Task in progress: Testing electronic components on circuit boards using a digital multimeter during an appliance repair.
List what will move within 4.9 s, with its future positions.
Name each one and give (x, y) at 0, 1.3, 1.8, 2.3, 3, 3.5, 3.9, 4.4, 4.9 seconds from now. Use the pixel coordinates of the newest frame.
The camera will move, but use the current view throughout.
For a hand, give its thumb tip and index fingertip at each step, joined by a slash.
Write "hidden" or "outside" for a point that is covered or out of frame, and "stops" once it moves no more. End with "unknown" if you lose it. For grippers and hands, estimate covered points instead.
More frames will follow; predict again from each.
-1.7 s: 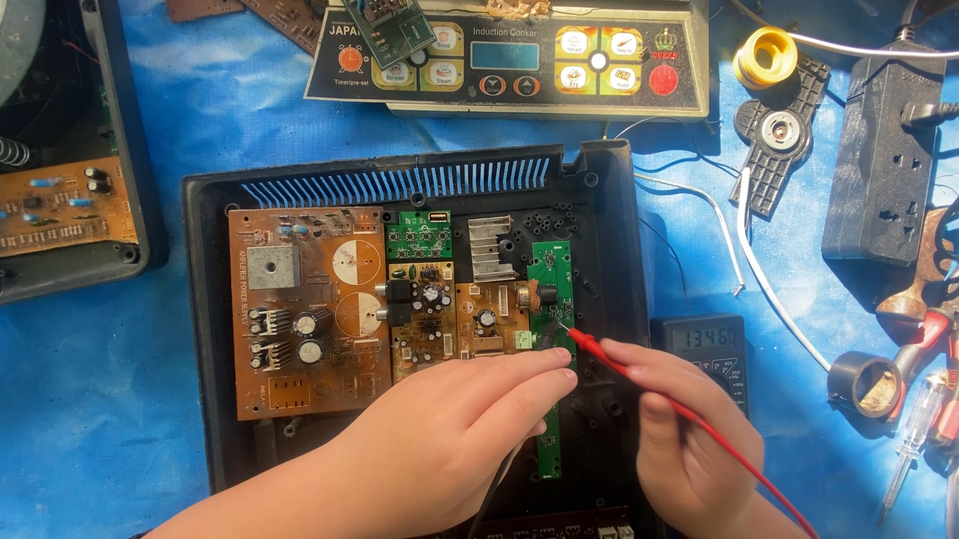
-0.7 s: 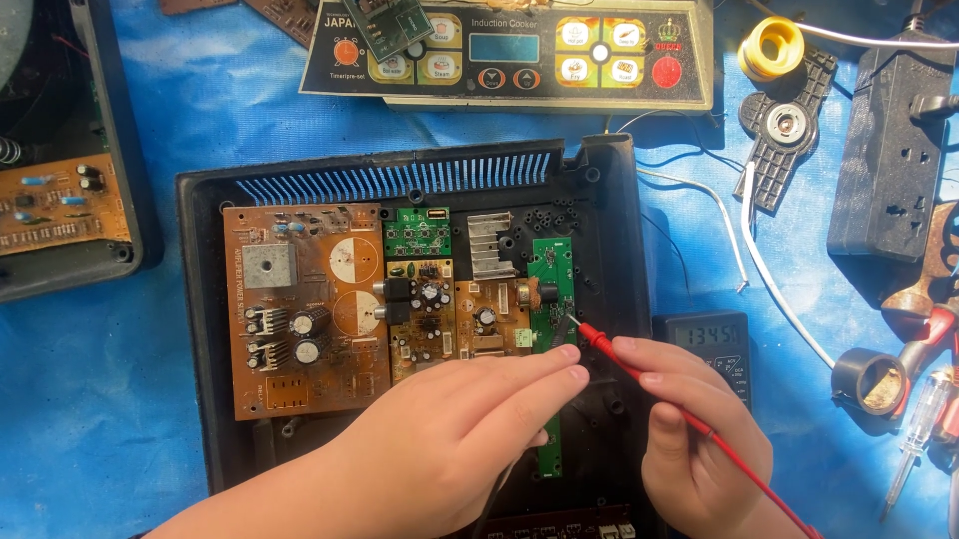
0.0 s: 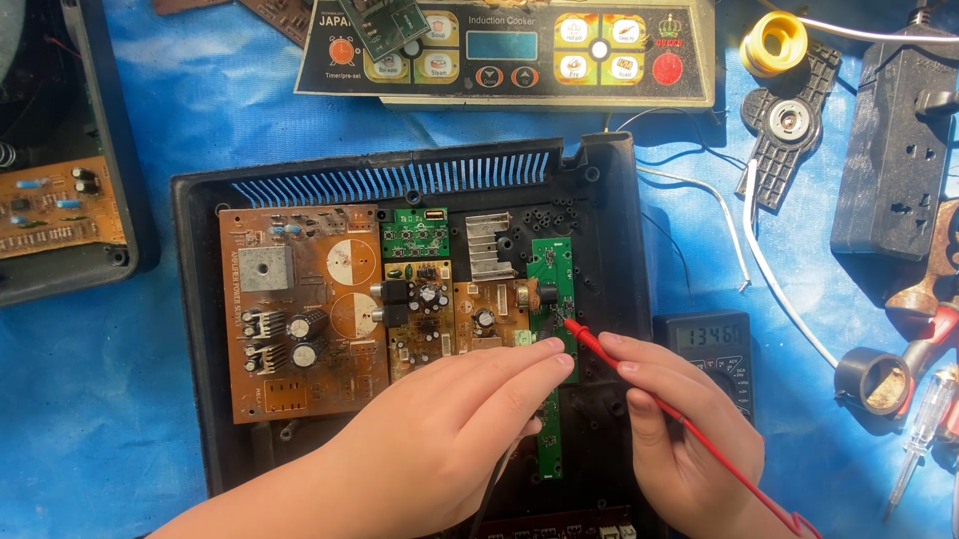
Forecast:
red multimeter probe: (602, 350) (606, 335) (599, 339) (597, 320) (626, 332) (560, 309) (527, 365) (541, 355) (546, 355)
black multimeter probe: (505, 460) (488, 463) (497, 419) (481, 400) (451, 365) (439, 486) (455, 447) (460, 435) (461, 430)
left hand: (526, 418)/(560, 363) (508, 415)/(553, 356) (484, 372)/(555, 321) (485, 375)/(558, 324) (450, 381)/(483, 324) (463, 405)/(488, 379) (470, 386)/(497, 357) (477, 379)/(498, 344) (477, 372)/(501, 340)
right hand: (635, 391)/(623, 366) (644, 387)/(628, 369) (630, 388)/(612, 368) (621, 380)/(585, 352) (683, 378)/(652, 352) (608, 312)/(605, 249) (542, 407)/(529, 374) (560, 387)/(545, 347) (557, 379)/(549, 340)

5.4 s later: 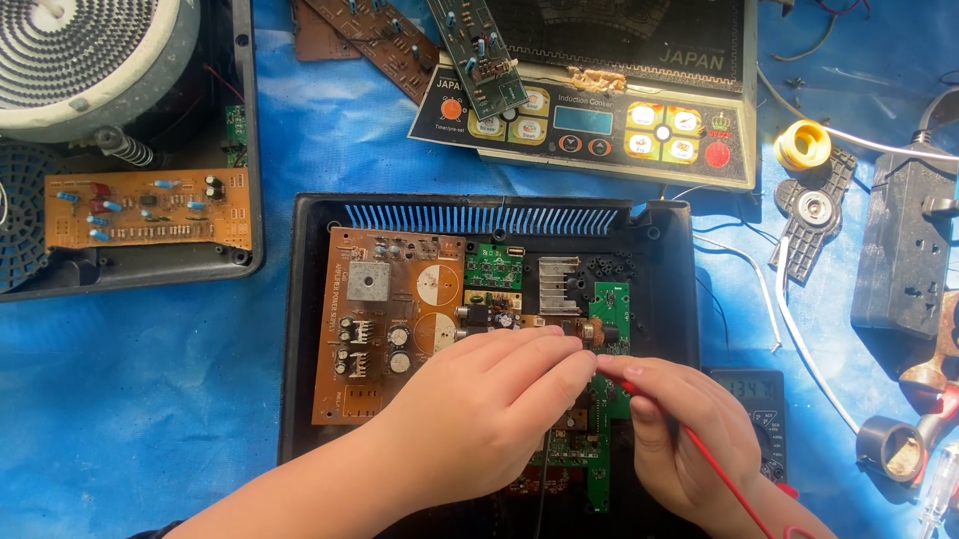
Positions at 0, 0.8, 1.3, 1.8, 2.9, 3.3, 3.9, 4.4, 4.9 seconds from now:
red multimeter probe: (623, 383) (627, 387) (625, 387) (625, 387) (614, 378) (601, 364) (596, 358) stops
left hand: (555, 392)/(590, 363) (574, 396)/(607, 367) (569, 396)/(602, 365) (566, 395)/(603, 364) (543, 382)/(579, 364) stops

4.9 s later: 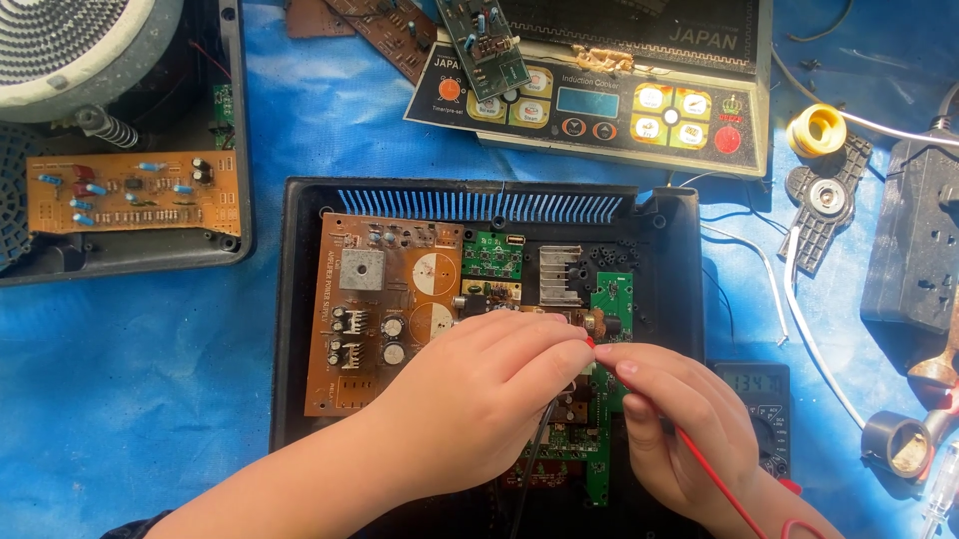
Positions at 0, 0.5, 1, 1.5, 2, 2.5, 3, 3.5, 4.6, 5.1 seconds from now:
left hand: (542, 371)/(582, 357) (545, 367)/(584, 355) (547, 365)/(586, 354) (531, 357)/(575, 348) stops
right hand: (634, 401)/(624, 368) (633, 401)/(622, 366) (636, 403)/(626, 370) (654, 404)/(642, 370) (617, 395)/(598, 366) stops

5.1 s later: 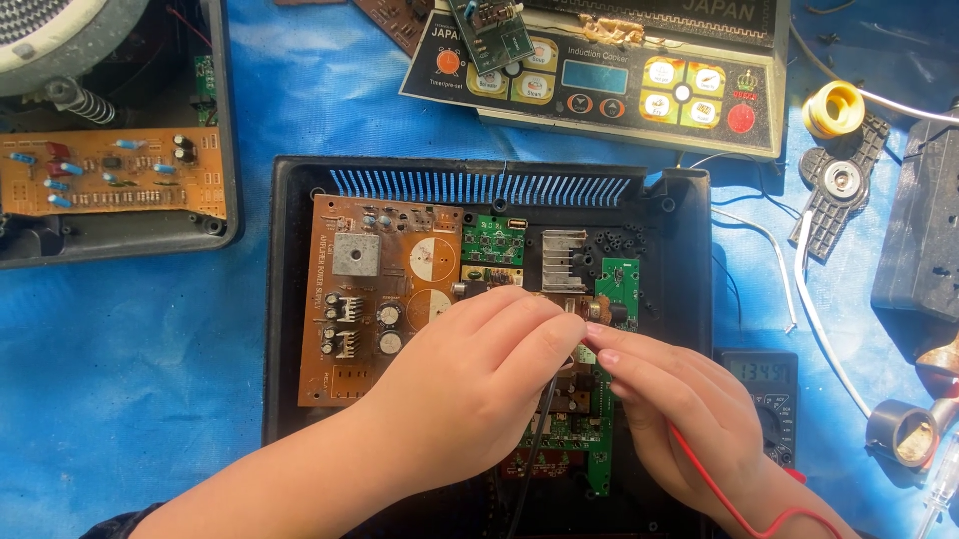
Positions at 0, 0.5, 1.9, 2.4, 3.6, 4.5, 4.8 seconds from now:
red multimeter probe: (590, 343) (593, 344) (594, 345) (593, 344) (626, 313) (679, 313) (657, 296)
black multimeter probe: (548, 395) (549, 396) (548, 397) (546, 396) (537, 400) (529, 428) (532, 420)
left hand: (540, 345)/(578, 331) (539, 344)/(577, 331) (538, 346)/(576, 333) (539, 347)/(576, 333) (536, 351)/(579, 330) (546, 356)/(595, 319) (549, 359)/(592, 322)
right hand: (623, 382)/(600, 355) (629, 387)/(608, 356) (626, 387)/(609, 353) (627, 388)/(609, 354) (678, 374)/(661, 347) (726, 351)/(713, 321) (703, 339)/(686, 311)

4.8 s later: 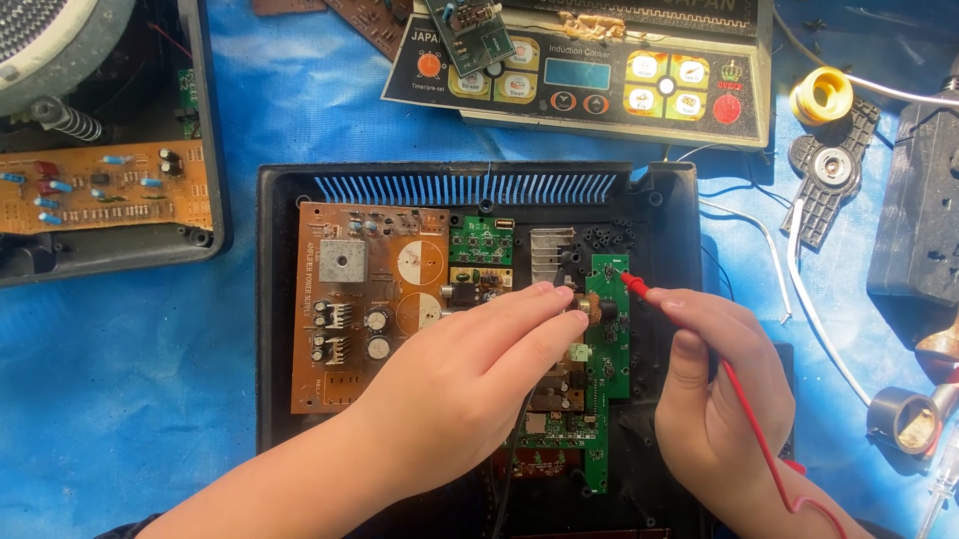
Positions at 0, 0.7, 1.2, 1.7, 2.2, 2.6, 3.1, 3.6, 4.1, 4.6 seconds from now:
red multimeter probe: (641, 290) (635, 294) (642, 294) (660, 291) (667, 289) (652, 310) (660, 307) (637, 294) (633, 294) (571, 388)
black multimeter probe: (518, 419) (559, 402) (540, 426) (543, 419) (543, 417) (538, 425) (541, 425) (542, 413) (543, 407) (573, 294)
left hand: (535, 357)/(576, 319) (554, 367)/(610, 323) (540, 364)/(628, 321) (531, 362)/(620, 317) (524, 363)/(613, 315) (532, 361)/(613, 313) (537, 361)/(614, 315) (533, 359)/(613, 313) (535, 358)/(609, 312) (496, 422)/(524, 350)
right hand: (687, 333)/(670, 305) (677, 335)/(661, 311) (682, 340)/(662, 311) (706, 338)/(683, 310) (704, 323)/(686, 301) (686, 334)/(666, 308) (713, 344)/(692, 319) (679, 340)/(663, 312) (678, 339)/(663, 311) (626, 449)/(604, 434)

